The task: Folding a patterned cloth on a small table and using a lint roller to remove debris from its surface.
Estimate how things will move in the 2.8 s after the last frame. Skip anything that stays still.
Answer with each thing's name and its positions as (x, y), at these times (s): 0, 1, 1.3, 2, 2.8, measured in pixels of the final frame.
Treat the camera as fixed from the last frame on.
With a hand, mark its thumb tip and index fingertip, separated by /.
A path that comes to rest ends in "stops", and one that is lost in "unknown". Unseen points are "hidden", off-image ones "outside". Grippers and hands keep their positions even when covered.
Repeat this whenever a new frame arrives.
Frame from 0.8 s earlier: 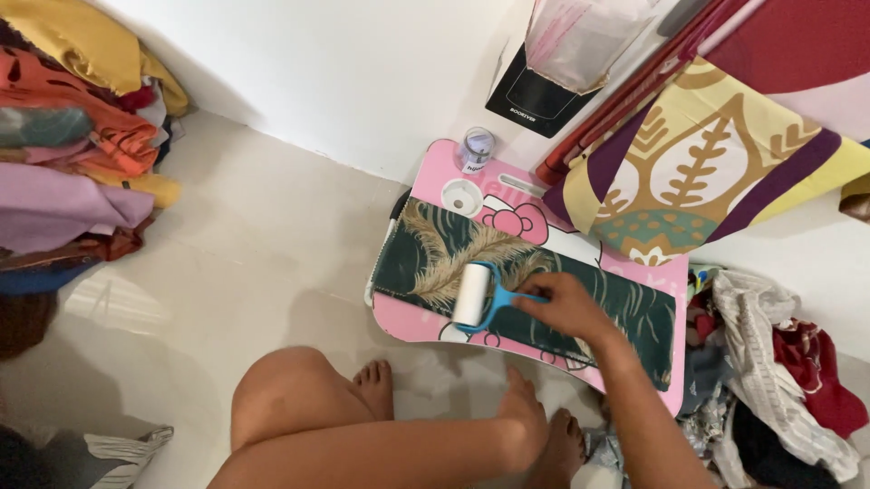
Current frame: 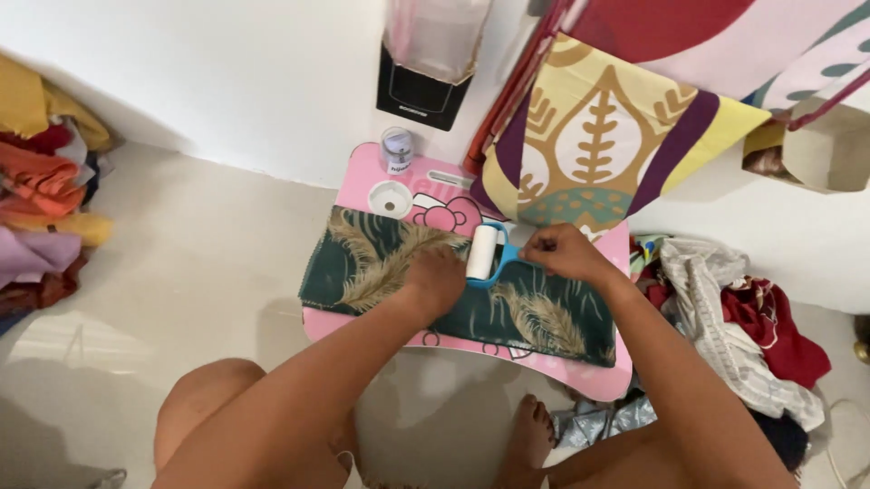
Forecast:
blue-handled lint roller: (492, 254) (494, 292) (537, 316) (633, 332) (596, 281)
left hand: (450, 273)/(444, 273) (416, 291)/(434, 254) (419, 287)/(434, 254) (421, 288)/(436, 258) (418, 294)/(436, 255)
right hand: (527, 257)/(529, 257) (534, 301)/(534, 293) (577, 320)/(577, 316) (674, 333)/(673, 332) (631, 281)/(631, 277)

